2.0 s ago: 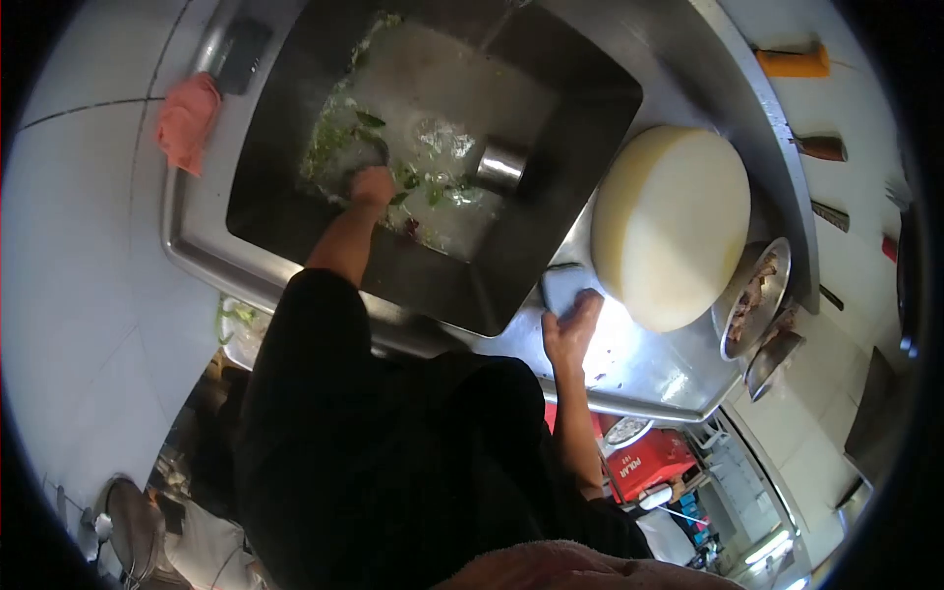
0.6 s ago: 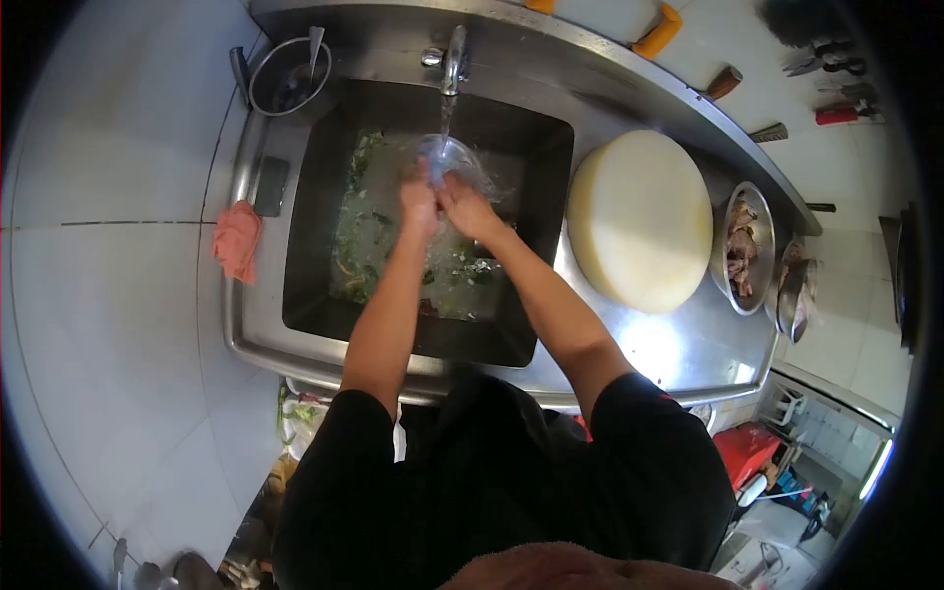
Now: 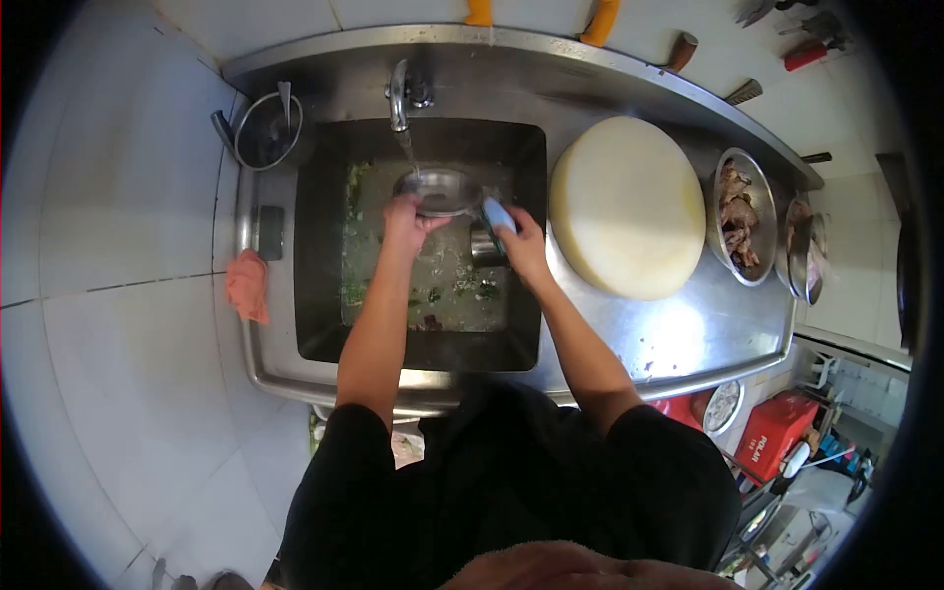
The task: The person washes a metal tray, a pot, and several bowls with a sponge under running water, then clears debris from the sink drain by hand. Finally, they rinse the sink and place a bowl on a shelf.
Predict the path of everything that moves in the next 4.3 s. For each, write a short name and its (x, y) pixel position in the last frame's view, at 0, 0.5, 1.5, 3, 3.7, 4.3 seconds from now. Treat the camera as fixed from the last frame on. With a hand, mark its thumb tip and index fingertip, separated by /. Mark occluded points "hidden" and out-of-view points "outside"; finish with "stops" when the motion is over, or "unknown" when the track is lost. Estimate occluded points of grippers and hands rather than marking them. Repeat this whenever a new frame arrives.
blue sponge: (499, 217) (559, 93) (565, 199) (642, 342) (601, 327) (412, 173)
small shallow steel bowl: (438, 192) (431, 160) (457, 111) hidden hidden hidden
cylindrical steel pot: (488, 246) (488, 246) (488, 246) (488, 246) (460, 222) (411, 199)
left hand: (417, 189)/(421, 189) (421, 178)/(421, 170) (433, 136)/(433, 132) (457, 296)/(442, 289) (461, 211)/(458, 211) (434, 215)/(434, 199)
right hand: (497, 227)/(501, 212) (556, 94)/(575, 88) (574, 201)/(578, 180) unknown

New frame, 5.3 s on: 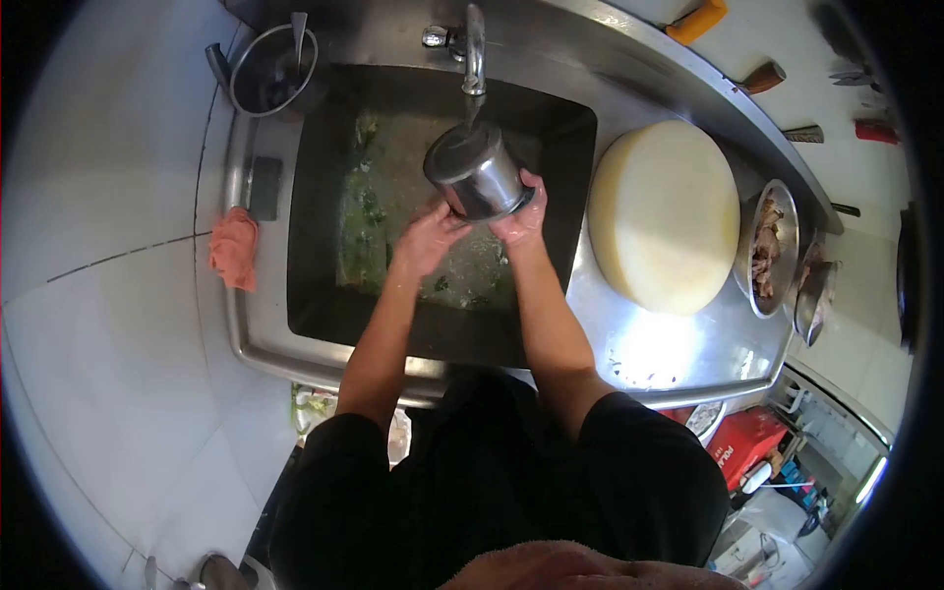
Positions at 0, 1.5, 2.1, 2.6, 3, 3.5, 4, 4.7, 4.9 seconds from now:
cylindrical steel pot: (475, 171) (441, 140) (566, 94) (594, 88) (591, 96) stops
curved chrome faucet spout: (475, 44) (475, 44) (574, 14) (546, 35) (516, 58) (469, 100) stops
round metal drain strainer: (438, 210) (438, 210) (438, 210) (438, 210) (438, 210) (441, 207) (350, 251) (456, 206) (437, 206)
left hand: (426, 195)/(433, 179) (386, 157)/(418, 132) (581, 58)/(562, 46) (468, 161)/(454, 149) (374, 348)/(365, 337) (366, 351)/(360, 343) (375, 364)/(365, 357) (357, 361)/(347, 355) (358, 355)/(337, 343)
right hand: (522, 170)/(492, 157) (425, 158)/(459, 133) (568, 130)/(574, 126) (605, 138)/(609, 119) (472, 210)/(469, 203) (449, 207)/(458, 196) (370, 251)/(370, 245) (459, 212)/(467, 203) (448, 211)/(457, 201)

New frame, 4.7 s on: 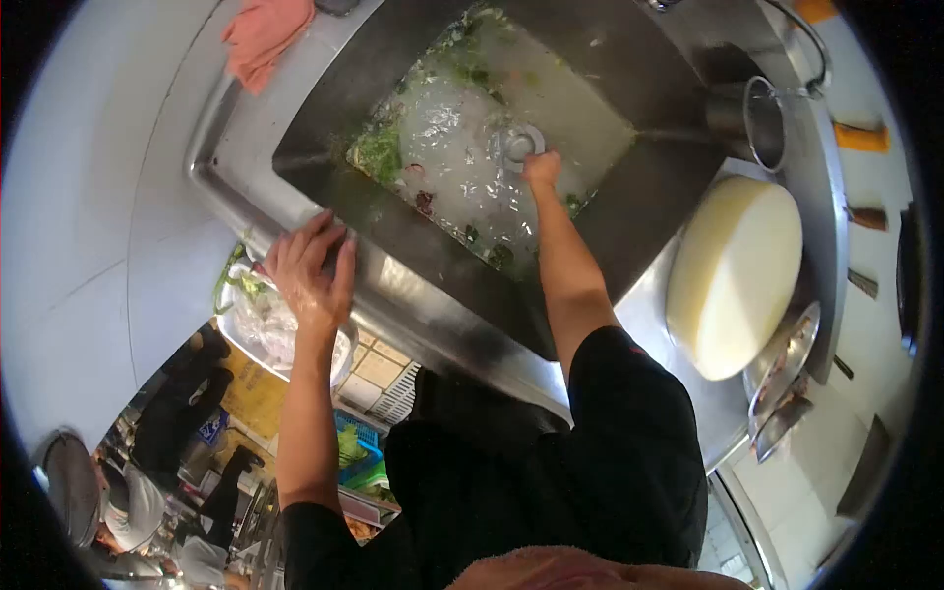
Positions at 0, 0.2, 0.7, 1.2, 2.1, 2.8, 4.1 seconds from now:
round metal drain strainer: (521, 145) (505, 132) stops
left hand: (347, 246)/(337, 231) (352, 239)/(332, 208) (327, 125)/(289, 78) (330, 125)/(288, 75) (329, 130)/(290, 77) (321, 133)/(278, 88) (325, 147)/(333, 113)
right hand: (520, 153)/(532, 149) (513, 143)/(527, 139) (526, 76)/(547, 67) (380, 123)/(395, 118) (542, 211)/(550, 206) (405, 177)/(406, 180) (566, 118)/(583, 115)

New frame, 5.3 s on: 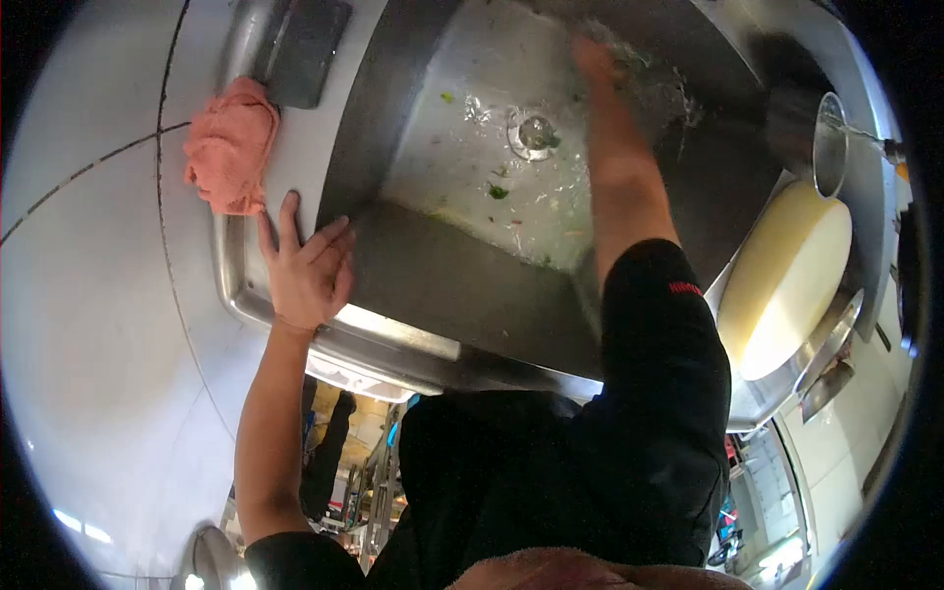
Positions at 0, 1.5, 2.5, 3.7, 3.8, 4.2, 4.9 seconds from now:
right hand: (568, 41)/(581, 38) (591, 147)/(595, 140) (555, 131)/(573, 130) (527, 155)/(529, 144) (523, 155)/(523, 146) (483, 176)/(477, 166) (510, 147)/(529, 129)

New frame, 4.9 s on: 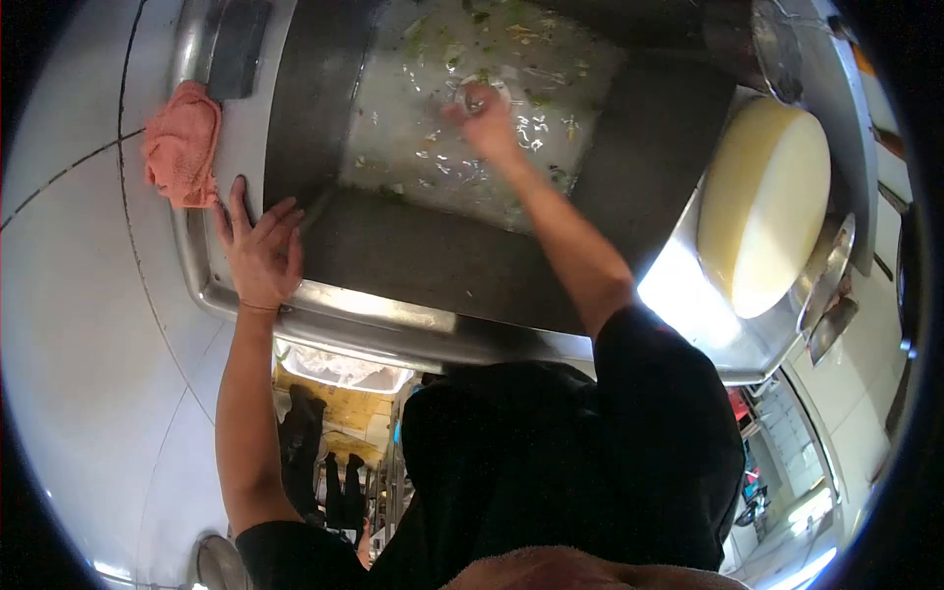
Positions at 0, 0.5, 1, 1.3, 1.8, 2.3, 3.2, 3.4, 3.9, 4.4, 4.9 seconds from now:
handful of green vegetable scraps: hidden hidden hidden hidden hidden (395, 119) (485, 95) (483, 100) (347, 345) (344, 357) (344, 357)
right hand: (447, 109)/(466, 90) (446, 107)/(447, 100) (385, 72)/(395, 60) (439, 181)/(432, 177) (524, 5)/(538, 6) (391, 126)/(388, 125) (467, 113)/(472, 102) (472, 110)/(474, 104) (334, 387)/(320, 370) (462, 68)/(475, 53) (427, 174)/(426, 167)

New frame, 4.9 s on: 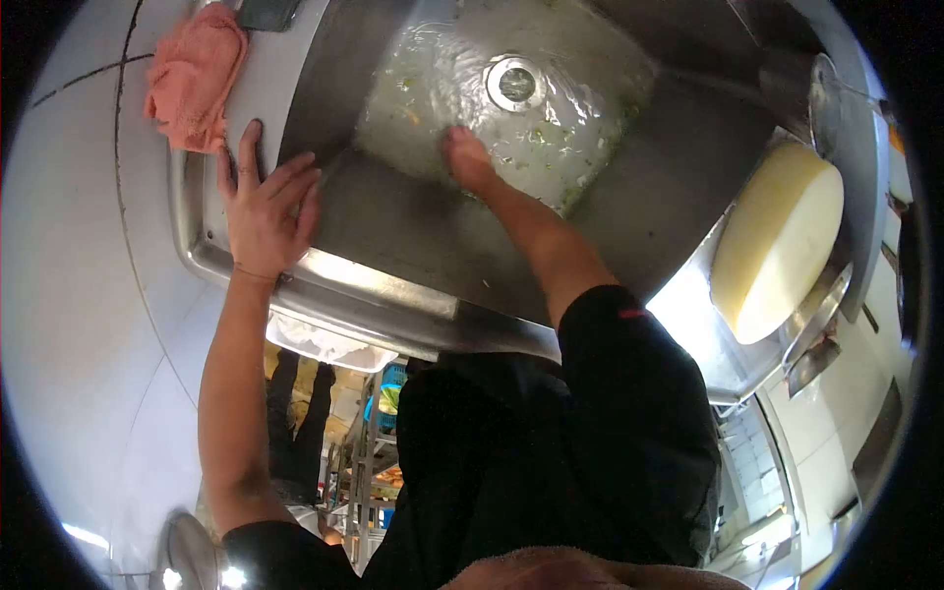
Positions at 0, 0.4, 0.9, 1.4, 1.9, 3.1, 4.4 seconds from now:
round metal drain strainer: (515, 84) (515, 84) (515, 84) (514, 85) (300, 336) (564, 123) (640, 129)
small clump of food debris: hidden hidden hidden hidden hidden (513, 83) (329, 343)
left hand: (307, 193)/(314, 172) (305, 197)/(311, 180) (311, 197)/(318, 178) (310, 195)/(317, 173) (221, 430)/(200, 419) (521, 89)/(513, 93) (339, 352)/(337, 344)
right hand: (447, 152)/(446, 144) (503, 185)/(503, 177) (450, 157)/(439, 144) (527, 92)/(546, 85) (328, 362)/(341, 363) (564, 134)/(572, 136) (766, 153)/(776, 141)

